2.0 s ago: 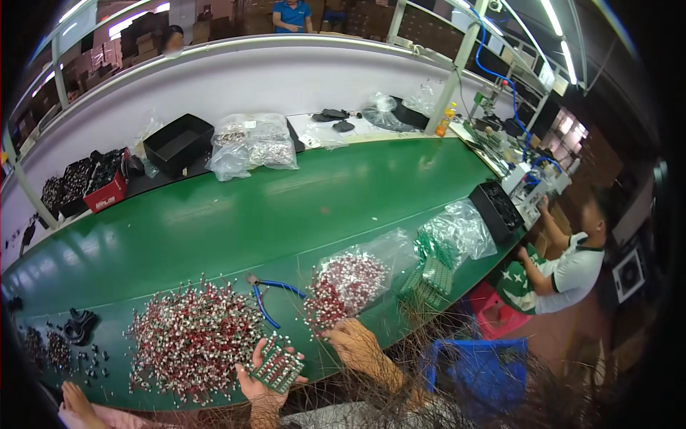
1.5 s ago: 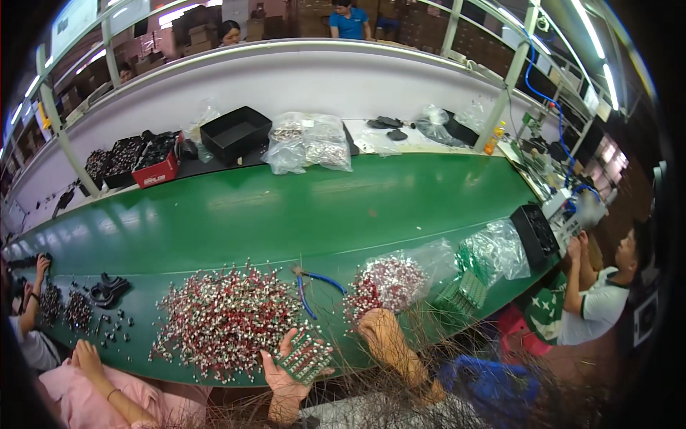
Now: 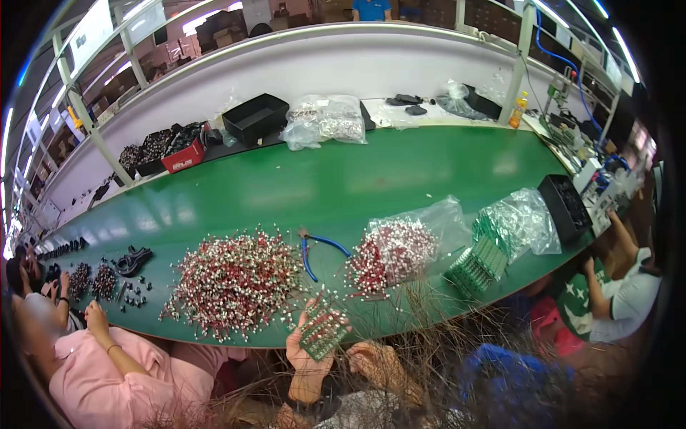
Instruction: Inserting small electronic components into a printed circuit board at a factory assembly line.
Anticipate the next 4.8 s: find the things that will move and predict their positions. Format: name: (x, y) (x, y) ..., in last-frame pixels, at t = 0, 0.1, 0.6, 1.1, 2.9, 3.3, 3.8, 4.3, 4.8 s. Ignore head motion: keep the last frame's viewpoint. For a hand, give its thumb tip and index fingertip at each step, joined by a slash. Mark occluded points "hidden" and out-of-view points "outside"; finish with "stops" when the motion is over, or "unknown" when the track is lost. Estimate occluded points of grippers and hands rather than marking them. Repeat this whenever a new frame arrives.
green circuit board with red wires: (323, 332) (324, 333) (328, 338) (324, 343) (325, 353) (326, 351) (326, 351) (319, 351) (331, 362)
left hand: (290, 326)/(313, 300) (298, 329)/(313, 301) (306, 340)/(314, 309) (302, 349)/(314, 312) (322, 371)/(326, 325) (323, 365)/(327, 325) (322, 366)/(325, 325) (300, 357)/(322, 327) (291, 353)/(329, 338)
right hand: (355, 356)/(348, 351) (357, 355)/(350, 351) (350, 354)/(348, 345) (342, 359)/(342, 351) (346, 355)/(347, 341) (348, 355)/(345, 342) (349, 357)/(349, 347) (338, 368)/(341, 339) (340, 342)/(340, 315)

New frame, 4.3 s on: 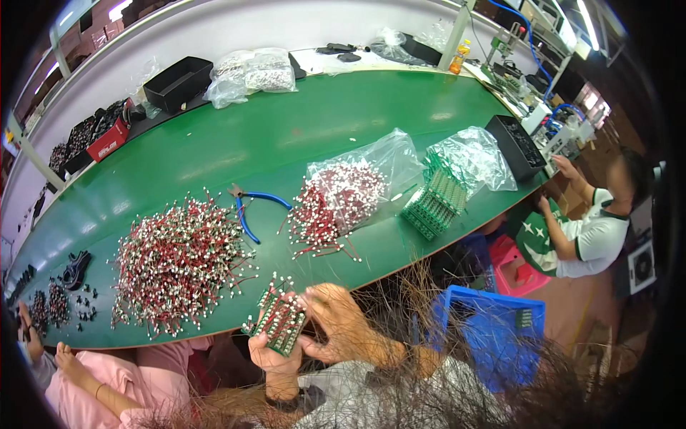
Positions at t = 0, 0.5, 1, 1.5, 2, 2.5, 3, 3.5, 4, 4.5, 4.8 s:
green circuit board with red wires: (280, 323) (297, 332) (280, 330) (278, 329) (277, 327) (286, 328) (289, 328) (294, 329) (262, 331) (259, 330) (263, 326)
red wire with white connectors: hidden hidden hidden (314, 247) (318, 298) (311, 309) hidden hidden hidden hidden hidden
red wire with white connectors: hidden hidden hidden hidden hidden hidden hidden hidden (299, 255) (291, 298) (285, 312)
left hand: (261, 335)/(277, 295) (251, 332)/(288, 306) (233, 325)/(277, 296) (231, 329)/(260, 294) (232, 331)/(263, 293) (246, 341)/(270, 299) (277, 341)/(276, 301) (273, 343)/(279, 302) (227, 341)/(243, 305) (220, 340)/(240, 303) (231, 343)/(249, 302)
right hand: (306, 339)/(300, 305) (300, 308)/(292, 277) (319, 259)/(319, 254) (319, 254)/(321, 250) (318, 295)/(318, 288) (314, 323)/(315, 313) (313, 326)/(317, 322) (324, 327)/(323, 321) (307, 268)/(305, 258) (295, 293)/(292, 288) (290, 331)/(284, 321)

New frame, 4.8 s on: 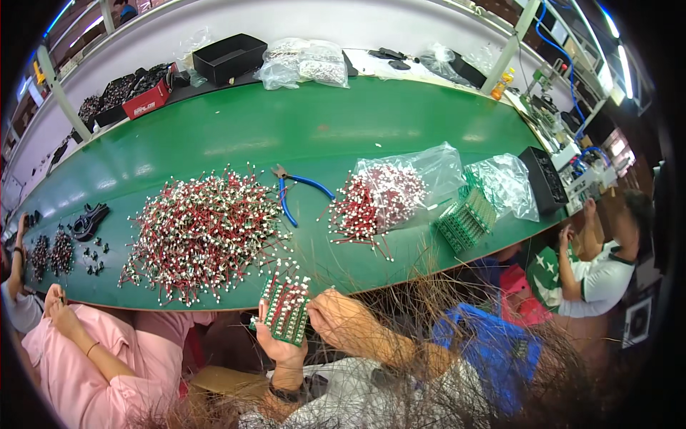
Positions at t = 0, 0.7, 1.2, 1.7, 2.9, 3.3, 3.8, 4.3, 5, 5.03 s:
red wire with white connectors: hidden hidden hidden hidden hidden hidden (367, 230) (371, 235) (333, 293) (331, 296)
left hand: (252, 321)/(275, 284) (284, 322)/(284, 286) (266, 321)/(281, 284) (268, 321)/(283, 284) (269, 319)/(283, 289) (296, 327)/(295, 287) (301, 327)/(295, 285) stops
right hand: (315, 318)/(311, 307) (318, 321)/(319, 310) (321, 319)/(320, 310) (314, 314)/(320, 310) (327, 307)/(337, 301) (374, 250)/(380, 236) (368, 235)/(373, 227) (375, 238)/(377, 235) (338, 304)/(338, 296) (334, 314)/(333, 304)

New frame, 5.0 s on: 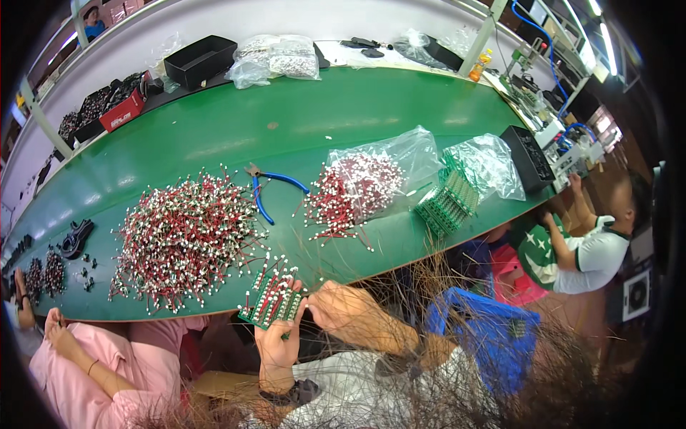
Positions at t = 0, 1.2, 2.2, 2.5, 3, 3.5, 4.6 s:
green circuit board with red wires: (273, 304) (286, 307) (261, 309) (261, 307) (260, 307) (259, 307) (285, 305)
red wire with white connectors: hidden hidden hidden hidden (360, 222) (354, 237) (313, 286)
left hand: (289, 325)/(274, 283) (301, 328)/(285, 291) (282, 324)/(259, 291) (281, 328)/(258, 298) (276, 329)/(252, 303) (282, 333)/(259, 304) (299, 335)/(294, 300)
right hand: (315, 311)/(312, 301) (316, 312)/(317, 308) (360, 235)/(363, 229) (357, 235)/(359, 233) (368, 222)/(370, 219) (363, 236)/(366, 233) (313, 313)/(315, 303)

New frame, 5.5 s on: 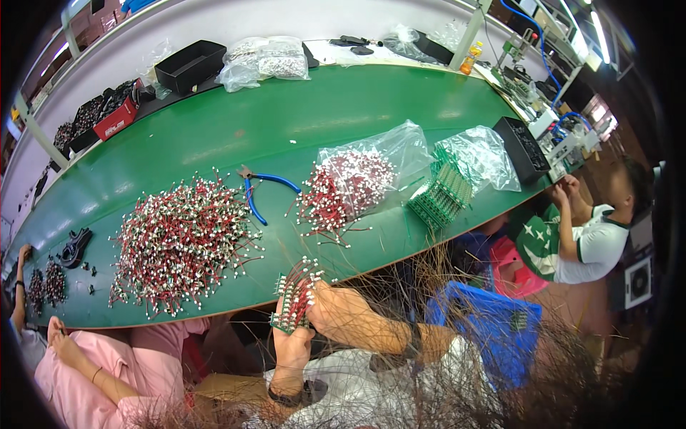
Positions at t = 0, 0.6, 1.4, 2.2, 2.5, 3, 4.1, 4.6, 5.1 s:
green circuit board with red wires: (292, 302) (288, 305) (290, 304) (290, 304) (291, 305) (274, 305) (265, 303) (270, 305) (278, 304)
left hand: (308, 331)/(292, 293) (300, 338)/(294, 305) (301, 332)/(294, 289) (303, 335)/(298, 290) (303, 334)/(294, 291) (290, 334)/(274, 289) (277, 331)/(260, 286) (284, 333)/(273, 296) (292, 333)/(274, 293)
right hand: (317, 312)/(319, 309) (310, 312)/(315, 306) (316, 313)/(318, 304) (316, 316)/(319, 311) (321, 312)/(322, 305) (312, 288)/(314, 284) (303, 312)/(301, 304) (301, 308)/(300, 302) (303, 310)/(306, 305)

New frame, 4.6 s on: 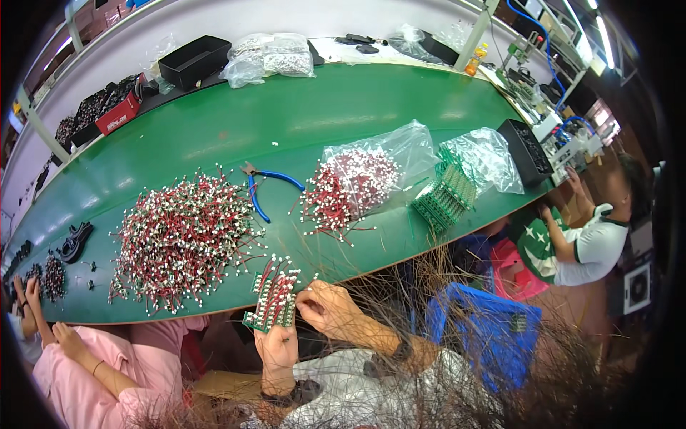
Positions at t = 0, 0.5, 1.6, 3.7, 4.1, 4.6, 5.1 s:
red wire with white connectors: hidden hidden hidden hidden hidden (331, 234) (298, 293)
left hand: (285, 332)/(275, 294) (294, 332)/(276, 291) (286, 332)/(268, 290) (284, 326)/(280, 291) (268, 305)/(259, 278) (261, 299)/(249, 271) (282, 323)/(272, 285)
right hand: (304, 307)/(303, 301) (306, 310)/(308, 304) (339, 229)/(344, 226) (304, 290)/(309, 285) (334, 232)/(333, 229) (331, 233)/(336, 229) (306, 306)/(299, 296)

